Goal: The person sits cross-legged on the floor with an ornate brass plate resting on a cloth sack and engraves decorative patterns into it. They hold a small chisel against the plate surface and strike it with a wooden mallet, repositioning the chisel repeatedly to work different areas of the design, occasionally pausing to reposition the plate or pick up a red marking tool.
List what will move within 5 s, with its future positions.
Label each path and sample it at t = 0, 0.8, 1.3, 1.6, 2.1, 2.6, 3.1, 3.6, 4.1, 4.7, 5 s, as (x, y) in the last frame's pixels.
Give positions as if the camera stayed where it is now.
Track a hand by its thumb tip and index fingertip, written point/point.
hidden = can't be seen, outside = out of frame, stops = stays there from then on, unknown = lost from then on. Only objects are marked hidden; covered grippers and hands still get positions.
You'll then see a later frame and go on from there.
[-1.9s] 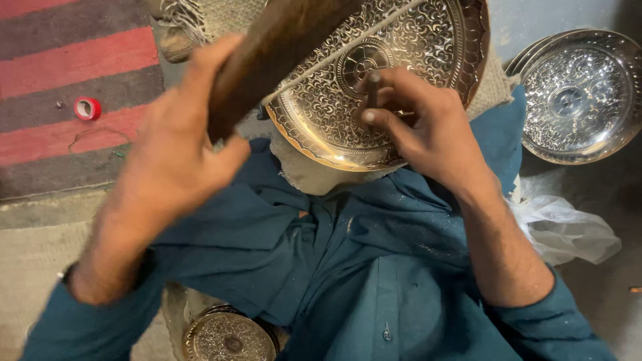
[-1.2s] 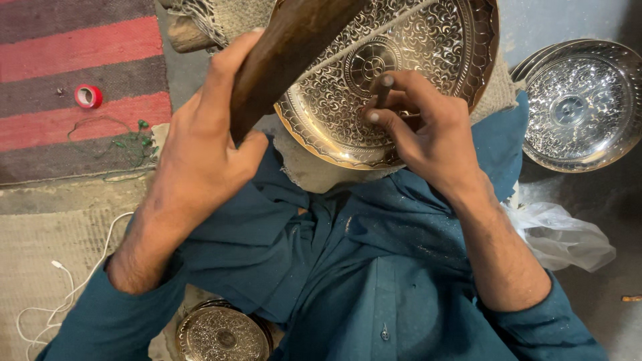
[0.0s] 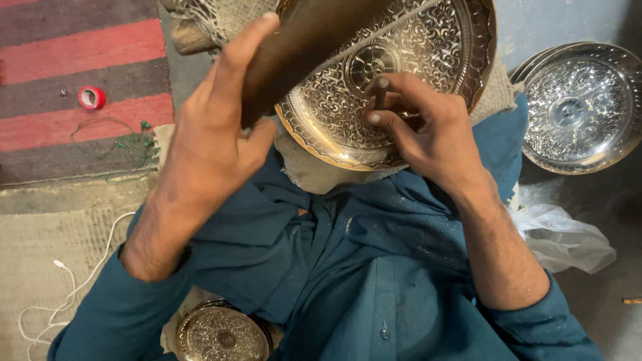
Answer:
wooden mallet stick: (291, 50) (295, 86) (291, 87) (292, 54) (145, 188) (203, 159) (273, 115) (286, 105) (283, 83) (288, 98) (273, 75)
small metal chisel: (379, 99) (377, 100) (375, 101) (374, 100) (413, 75) (352, 81) (346, 87) (349, 87) (344, 86) stops
left hand: (272, 117)/(265, 19) (265, 127)/(287, 53) (253, 122)/(276, 56) (268, 119)/(278, 43) (268, 175)/(213, 150) (296, 157)/(264, 130) (280, 172)/(248, 133) (264, 157)/(260, 91) (261, 141)/(240, 71) (261, 137)/(252, 74) (268, 133)/(244, 71)
right hand: (375, 114)/(375, 88) (373, 117)/(376, 88) (369, 116)/(378, 100) (373, 117)/(374, 89) (403, 96)/(402, 60) (359, 106)/(357, 88) (355, 110)/(347, 93) (359, 104)/(360, 96) (356, 101)/(344, 89) (354, 105)/(354, 94) (353, 105)/(344, 86)

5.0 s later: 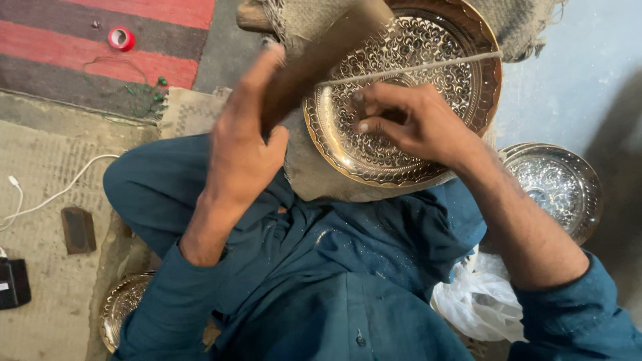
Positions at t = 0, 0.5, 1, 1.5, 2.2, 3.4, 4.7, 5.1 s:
wooden mallet stick: (306, 75) (309, 80) (310, 90) (287, 79) (315, 98) (315, 96) (290, 109) (306, 90)
small metal chisel: (360, 109) (361, 109) (360, 109) (362, 103) (363, 110) (363, 110) (371, 98) (370, 100)
left hand: (281, 124)/(285, 61) (283, 130)/(285, 70) (275, 128)/(280, 65) (275, 137)/(263, 75) (269, 131)/(294, 73) (276, 122)/(301, 67) (287, 168)/(272, 119) (282, 143)/(276, 84)
right hand: (362, 127)/(360, 109) (362, 129)/(360, 106) (361, 125)/(355, 101) (364, 122)/(362, 109) (366, 125)/(365, 119) (366, 125)/(363, 119) (372, 117)/(378, 106) (370, 119)/(365, 102)

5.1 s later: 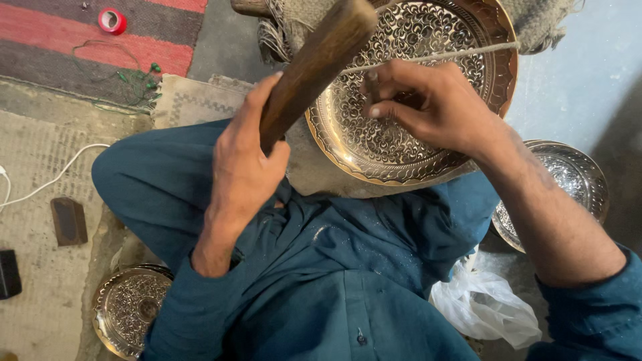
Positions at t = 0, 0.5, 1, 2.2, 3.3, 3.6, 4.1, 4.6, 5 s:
wooden mallet stick: (306, 80) (320, 66) (321, 74) (320, 65) (300, 86) (242, 117) (258, 162) (299, 111) (318, 89)
small metal chisel: (373, 92) (373, 94) (373, 94) (370, 92) (370, 96) (476, 48) (396, 95) (387, 107) (386, 106)
left hand: (280, 135)/(274, 73) (290, 124)/(293, 48) (275, 104)/(296, 46) (270, 106)/(291, 49) (256, 129)/(266, 70) (252, 172)/(234, 140) (273, 208)/(260, 181) (277, 164)/(269, 114) (277, 138)/(290, 69)
right hand: (372, 113)/(367, 94) (376, 110)/(365, 86) (374, 109)/(370, 94) (372, 113)/(366, 86) (375, 116)/(370, 98) (448, 67)/(455, 49) (391, 118)/(390, 104) (382, 124)/(391, 110) (383, 124)/(391, 116)

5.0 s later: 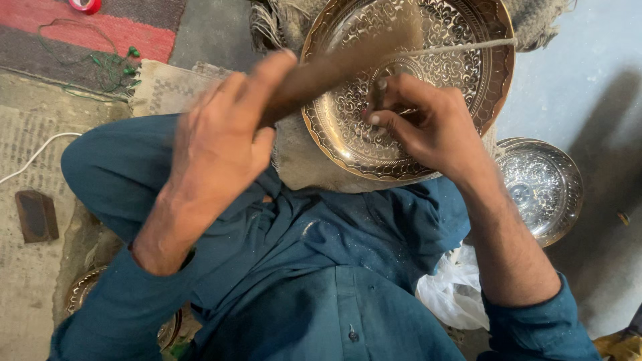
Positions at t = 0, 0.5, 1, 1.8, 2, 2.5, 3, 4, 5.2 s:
wooden mallet stick: (311, 80) (302, 64) (270, 106) (300, 103) (300, 96) (292, 107) (301, 97) (296, 86) (295, 97)
small metal chisel: (378, 99) (375, 99) (387, 107) (372, 113) (367, 112) (361, 114) (360, 111) (361, 112) (370, 105)
left hand: (267, 130)/(282, 57) (261, 109)/(279, 45) (257, 163)/(248, 113) (279, 164)/(268, 104) (288, 161)/(270, 105) (287, 166)/(264, 104) (280, 145)/(273, 77) (286, 141)/(273, 81) (282, 158)/(267, 97)
right hand: (375, 118)/(383, 110) (375, 118)/(378, 105) (381, 125)/(381, 98) (372, 132)/(367, 112) (371, 133)/(364, 117) (369, 134)/(356, 114) (365, 135)/(355, 117) (368, 131)/(354, 115) (370, 126)/(373, 112)

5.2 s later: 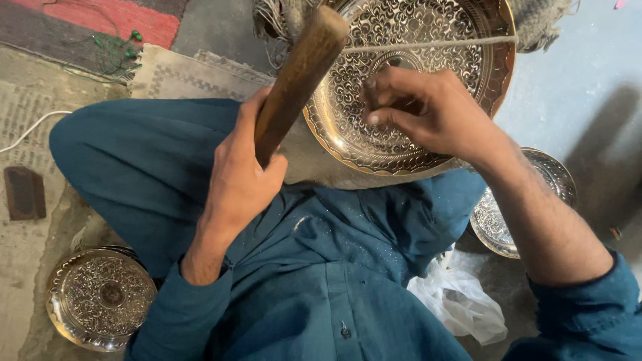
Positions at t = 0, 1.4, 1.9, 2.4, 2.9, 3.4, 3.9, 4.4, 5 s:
wooden mallet stick: (295, 88) (314, 84) (315, 81) (293, 50) (316, 86) (310, 80) (300, 61) (286, 70) (310, 99)
left hand: (279, 149)/(266, 85) (276, 120)/(300, 53) (274, 120)/(292, 59) (281, 113)/(281, 48) (276, 122)/(297, 61) (271, 113)/(288, 55) (275, 110)/(270, 41) (273, 128)/(262, 66) (272, 138)/(283, 78)
right hand: (369, 122)/(373, 108) (372, 120)/(374, 114) (371, 119)/(372, 107) (370, 120)/(367, 102) (370, 123)/(367, 113) (368, 122)/(365, 105) (369, 119)/(361, 96) (370, 117)/(360, 99) (369, 124)/(363, 114)

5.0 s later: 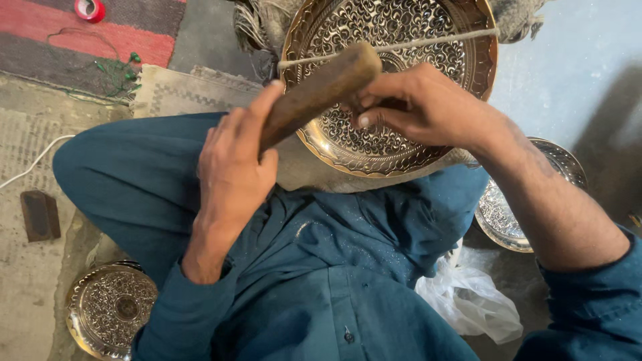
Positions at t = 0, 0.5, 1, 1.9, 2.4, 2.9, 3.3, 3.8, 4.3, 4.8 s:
wooden mallet stick: (301, 106) (269, 72) (294, 101) (279, 96) (294, 58) (301, 68) (305, 61) (278, 40) (277, 63) (284, 96)
small metal chisel: (357, 108) (353, 106) (356, 106) (373, 93) (372, 93) (374, 92) (375, 90) (375, 92) (401, 70) (370, 91)
left hand: (267, 147)/(272, 88) (266, 132)/(236, 70) (256, 136)/(267, 79) (273, 154)/(258, 103) (269, 118)/(265, 39) (271, 112)/(274, 48) (274, 106)/(279, 39) (275, 95)/(253, 15) (255, 117)/(248, 58) (279, 157)/(260, 105)
right hand: (362, 127)/(355, 117) (359, 125)/(350, 104) (364, 125)/(354, 115) (370, 113)/(376, 100) (370, 113)/(377, 98) (373, 112)/(376, 99) (374, 112)/(373, 89) (373, 112)/(372, 99) (389, 78)/(392, 74) (369, 110)/(365, 93)

